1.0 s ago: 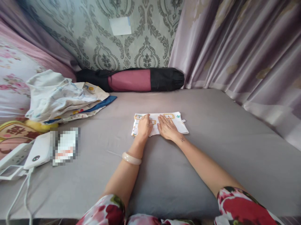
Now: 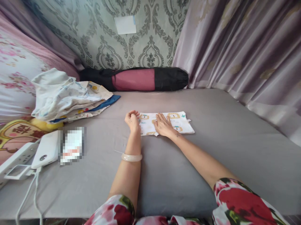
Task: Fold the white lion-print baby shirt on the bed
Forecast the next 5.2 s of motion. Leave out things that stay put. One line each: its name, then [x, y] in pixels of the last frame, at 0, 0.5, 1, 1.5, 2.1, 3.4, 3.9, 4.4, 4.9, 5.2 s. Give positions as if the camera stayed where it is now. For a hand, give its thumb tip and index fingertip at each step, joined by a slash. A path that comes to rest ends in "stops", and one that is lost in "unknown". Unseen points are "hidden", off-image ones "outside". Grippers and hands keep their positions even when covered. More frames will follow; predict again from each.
left hand: [134, 115]/[135, 111] [132, 114]/[132, 111] [131, 115]/[131, 111] [130, 115]/[130, 111] [125, 115]/[125, 111] [152, 120]/[153, 116] [156, 121]/[154, 116] [158, 121]/[155, 117] [152, 122]/[149, 116] [152, 122]/[149, 117]

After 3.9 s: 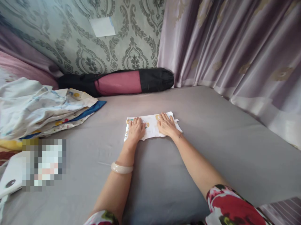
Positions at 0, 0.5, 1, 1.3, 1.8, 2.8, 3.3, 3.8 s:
white lion-print baby shirt: [152, 126] [152, 126] [152, 126] [152, 126] [152, 126] [152, 127] [170, 121] [218, 112]
left hand: [143, 124]/[141, 119] [146, 124]/[143, 120] [140, 125]/[136, 119] [139, 125]/[137, 120] [125, 124]/[124, 128] [133, 125]/[128, 128] [156, 114]/[152, 116] [204, 111]/[198, 114]
right hand: [159, 121]/[159, 115] [160, 121]/[161, 115] [166, 121]/[166, 115] [167, 121]/[166, 115] [177, 117]/[176, 120] [172, 120]/[174, 122] [188, 117]/[188, 117] unknown

